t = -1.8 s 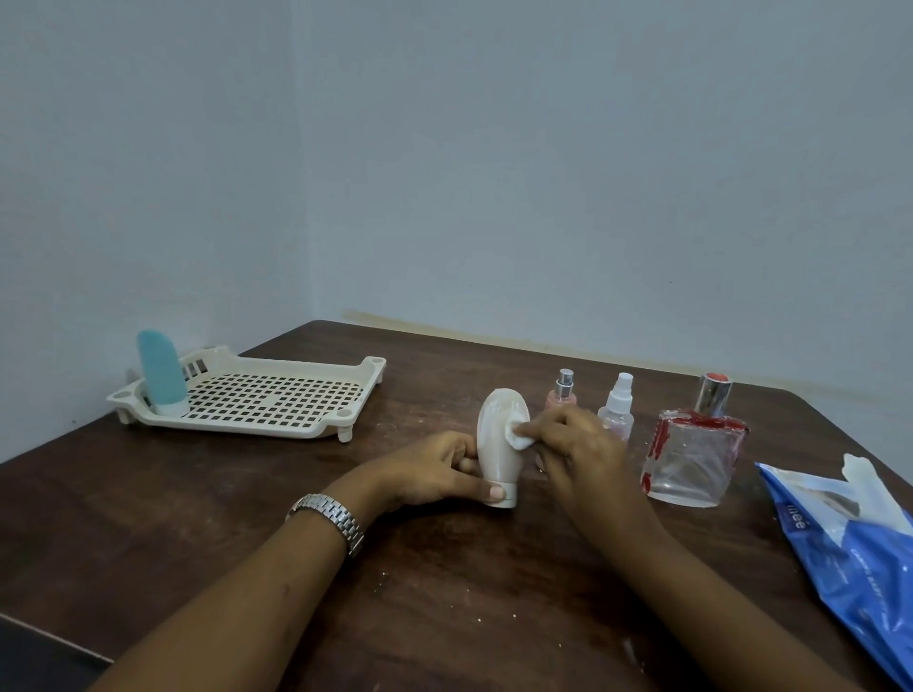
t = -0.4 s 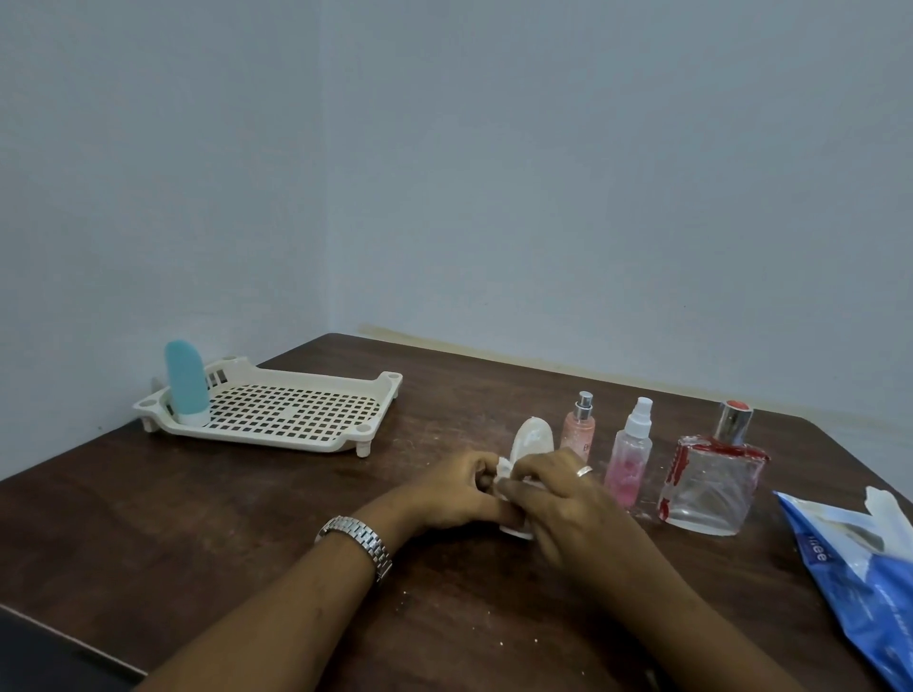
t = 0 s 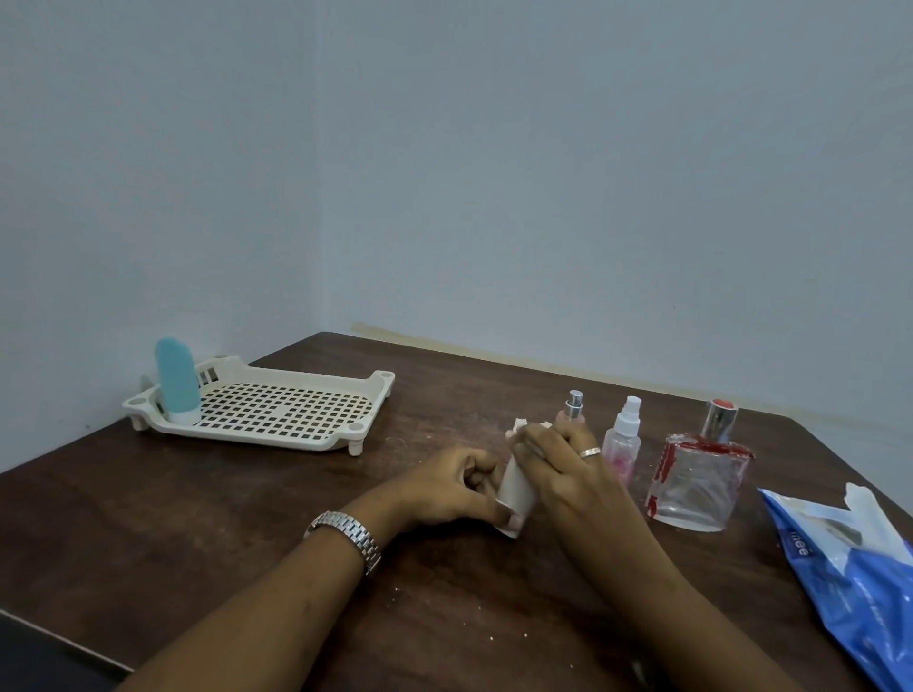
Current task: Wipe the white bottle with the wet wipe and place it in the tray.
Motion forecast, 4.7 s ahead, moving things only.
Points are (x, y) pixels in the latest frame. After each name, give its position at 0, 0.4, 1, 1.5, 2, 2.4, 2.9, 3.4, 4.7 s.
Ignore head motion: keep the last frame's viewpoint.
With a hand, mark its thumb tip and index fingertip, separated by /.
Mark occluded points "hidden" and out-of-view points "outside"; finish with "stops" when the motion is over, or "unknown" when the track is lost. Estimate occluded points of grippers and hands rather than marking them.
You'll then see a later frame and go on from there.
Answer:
white squeeze bottle: (521, 482) (521, 481) (522, 481) (531, 473) (522, 471) (513, 467) (521, 469) (521, 464) (521, 460)
white wet wipe: (518, 428) (521, 422) (522, 424) (558, 429) (567, 451) (556, 469) (547, 430) (512, 500) (525, 510)
left hand: (520, 522)/(513, 495) (516, 524)/(514, 492) (510, 527)/(504, 492) (514, 525)/(496, 497) (512, 522)/(502, 493) (511, 516)/(514, 490) (506, 516)/(508, 496) (502, 513)/(509, 496) (510, 506)/(513, 486)
right hand: (536, 473)/(520, 435) (545, 462)/(523, 425) (538, 475)/(523, 428) (575, 451)/(551, 407) (563, 456)/(560, 416) (555, 475)/(539, 445) (571, 452)/(548, 415) (526, 500)/(499, 494) (528, 503)/(512, 504)

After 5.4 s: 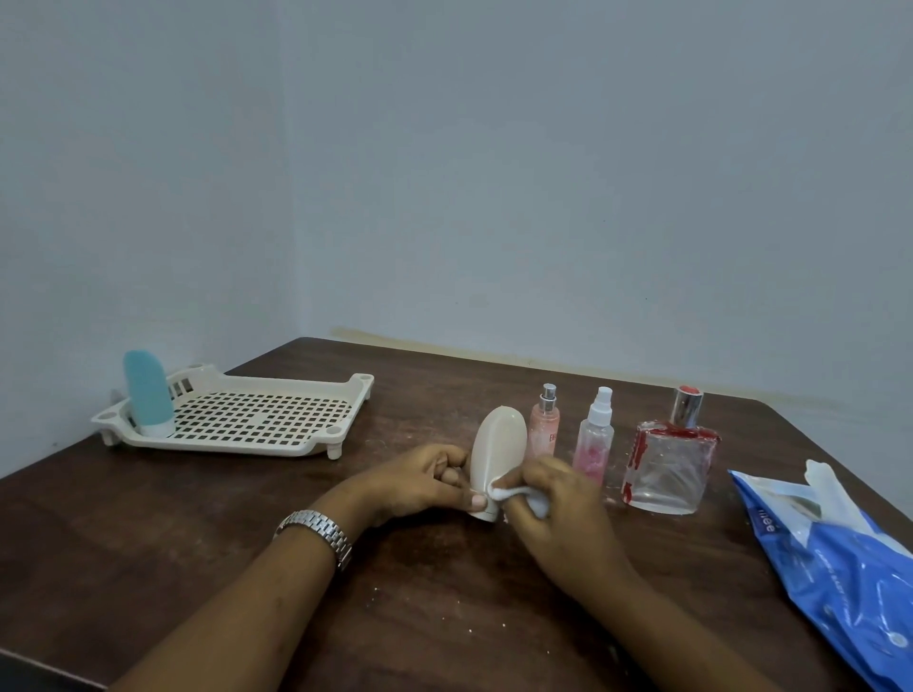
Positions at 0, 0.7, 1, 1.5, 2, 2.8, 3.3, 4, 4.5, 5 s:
white squeeze bottle: (496, 458) (489, 440) (485, 435) (492, 419) (492, 423) (466, 433) (471, 438) (462, 434) (470, 445) (465, 443)
white wet wipe: (514, 495) (545, 468) (542, 471) (509, 457) (477, 461) (475, 474) (504, 451) (481, 458) (500, 447) (491, 444)
left hand: (485, 507)/(490, 487) (481, 481)/(487, 474) (449, 448)/(473, 409) (473, 401)/(493, 422) (456, 412)/(505, 449) (418, 404)/(504, 444) (417, 400)/(512, 431) (428, 402)/(512, 441) (427, 402)/(511, 440) (419, 400)/(506, 426)
right hand: (507, 492)/(492, 488) (556, 452)/(540, 440) (549, 447)/(541, 434) (510, 468)/(505, 455) (504, 479)/(474, 463) (519, 483)/(489, 482) (527, 465)/(506, 444) (494, 470)/(481, 452) (503, 461)/(498, 445) (503, 468)/(492, 433)

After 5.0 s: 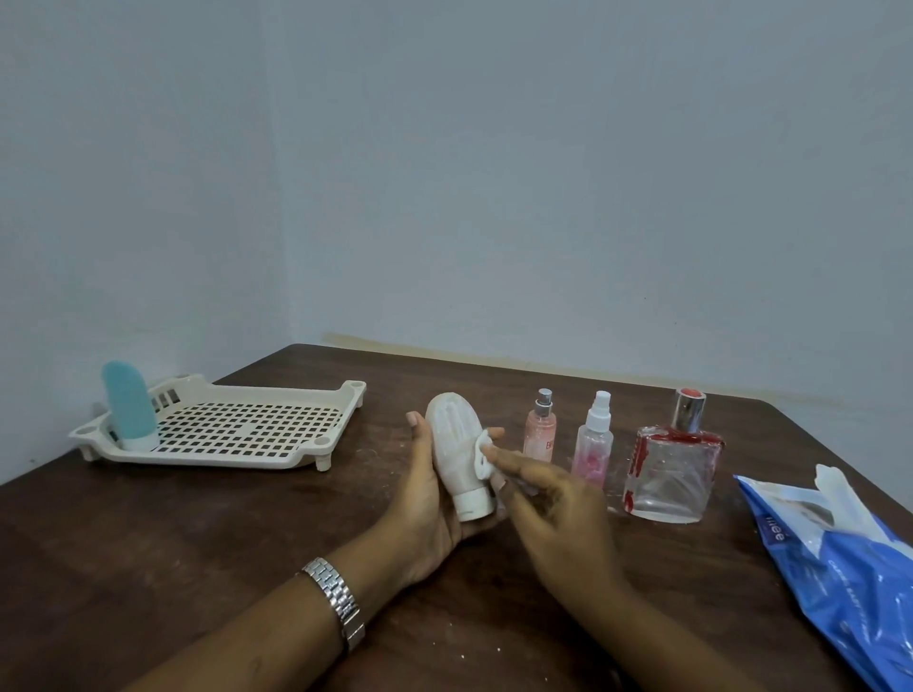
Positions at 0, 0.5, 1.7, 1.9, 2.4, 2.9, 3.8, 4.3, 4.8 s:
white squeeze bottle: (458, 454) (479, 468) (473, 457) (476, 459) (489, 462) (473, 457) (467, 450) (467, 455) (479, 468)
white wet wipe: (484, 455) (514, 471) (461, 481) (464, 479) (467, 470) (461, 479) (461, 480) (485, 466) (520, 450)
left hand: (408, 409)/(500, 434) (447, 416)/(531, 471) (442, 420)/(503, 462) (431, 412)/(524, 469) (437, 418)/(531, 479) (422, 412)/(503, 495) (415, 404)/(507, 472) (422, 407)/(506, 486) (443, 417)/(512, 494)
right hand: (496, 481)/(484, 443) (512, 467)/(506, 441) (477, 508)/(449, 481) (477, 516)/(454, 499) (487, 502)/(462, 475) (484, 509)/(450, 490) (486, 497)/(454, 485) (503, 479)/(477, 463) (526, 458)/(514, 435)

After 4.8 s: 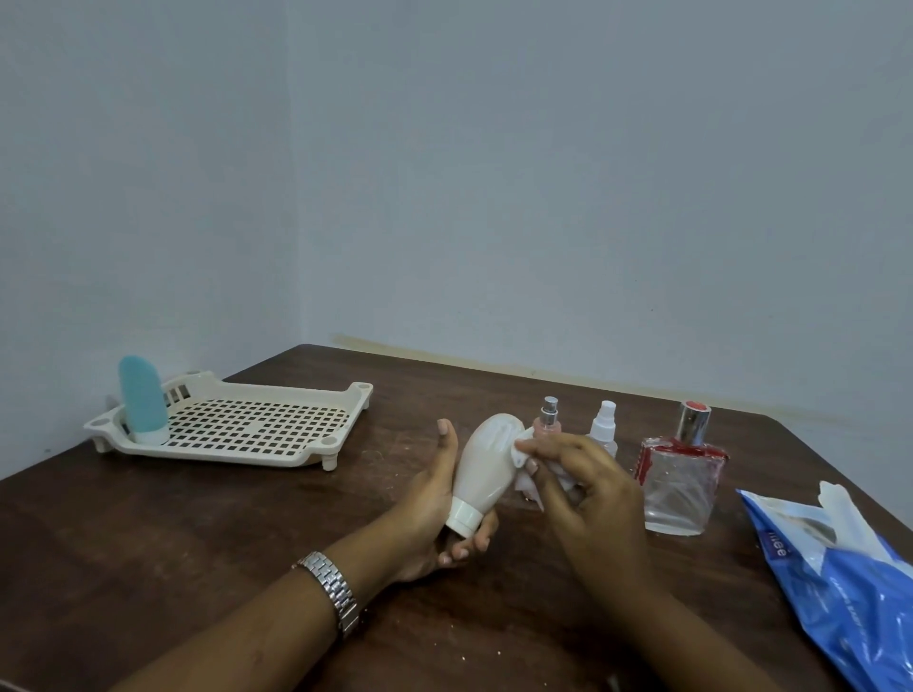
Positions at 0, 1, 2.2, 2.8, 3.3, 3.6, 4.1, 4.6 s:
white squeeze bottle: (484, 472) (511, 502) (486, 473) (507, 499) (504, 478) (495, 480) (500, 484) (480, 470)
white wet wipe: (525, 457) (543, 451) (529, 473) (523, 451) (496, 458) (480, 462) (518, 443) (492, 456)
left hand: (450, 421)/(516, 500) (477, 435)/(537, 515) (449, 424)/(513, 511) (500, 465)/(542, 494) (469, 433)/(520, 532) (466, 431)/(513, 519) (466, 426)/(527, 485) (442, 418)/(500, 503)
right hand: (531, 464)/(520, 441) (557, 451)/(533, 443) (533, 456)/(521, 439) (541, 465)/(515, 448) (501, 503)/(470, 483) (508, 493)/(475, 478) (542, 469)/(513, 428) (524, 490)/(485, 453)

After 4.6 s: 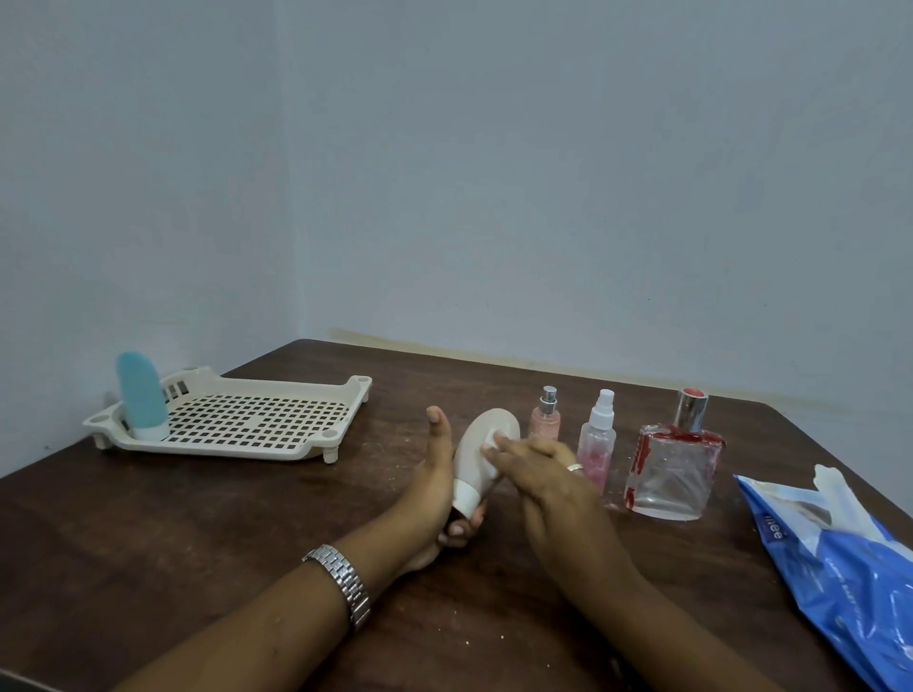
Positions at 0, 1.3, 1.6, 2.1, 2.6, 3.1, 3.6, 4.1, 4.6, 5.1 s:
white squeeze bottle: (481, 459) (511, 476) (504, 460) (464, 438) (477, 440) (495, 457) (508, 462) (501, 438) (502, 459) (509, 461)
white wet wipe: (492, 445) (545, 427) (543, 419) (466, 481) (488, 459) (513, 432) (522, 429) (508, 432) (493, 434) (548, 427)
left hand: (442, 408)/(501, 492) (481, 427)/(527, 479) (464, 416)/(527, 486) (410, 401)/(497, 452) (432, 405)/(514, 455) (464, 416)/(530, 475) (507, 459)/(533, 462) (474, 451)/(494, 418) (478, 421)/(528, 484) (494, 424)/(525, 458)
right hand: (525, 478)/(485, 442) (559, 433)/(534, 413) (545, 439)/(539, 399) (494, 487)/(456, 466) (518, 475)/(482, 445) (540, 455)/(510, 429) (548, 447)/(517, 408) (490, 471)/(463, 441) (515, 465)/(488, 448) (549, 431)/(538, 410)

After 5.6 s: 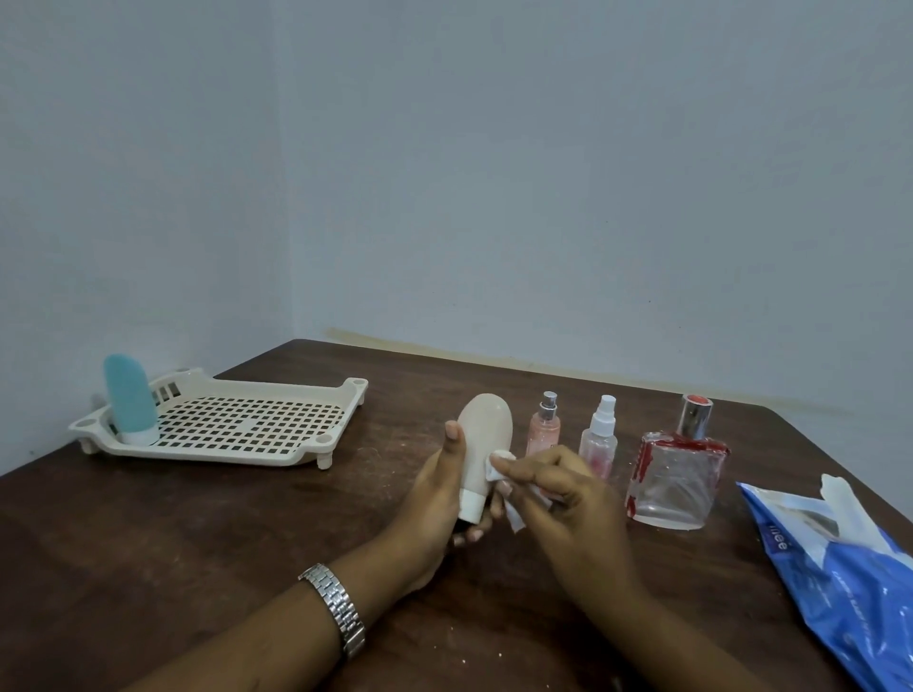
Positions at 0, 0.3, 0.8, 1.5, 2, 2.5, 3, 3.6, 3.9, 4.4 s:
white squeeze bottle: (479, 454) (482, 449) (513, 478) (496, 472) (471, 465) (489, 497) (458, 461) (483, 487) (463, 472) (439, 458)
white wet wipe: (502, 475) (473, 494) (548, 434) (541, 472) (475, 439) (498, 444) (445, 482) (525, 437) (487, 468) (449, 508)
left hand: (463, 427)/(511, 477) (458, 425)/(503, 472) (540, 487)/(534, 481) (524, 471)/(496, 430) (483, 452)/(500, 427) (450, 432)/(547, 536) (408, 402)/(511, 419) (452, 420)/(536, 498) (428, 406)/(530, 434) (411, 393)/(468, 445)
right hand: (498, 479)/(488, 459) (488, 505)/(456, 485) (564, 438)/(547, 414) (505, 477)/(512, 430) (494, 486)/(467, 430) (536, 473)/(498, 435) (481, 511)/(431, 485) (540, 460)/(517, 416) (501, 488)/(475, 459) (474, 516)/(443, 507)

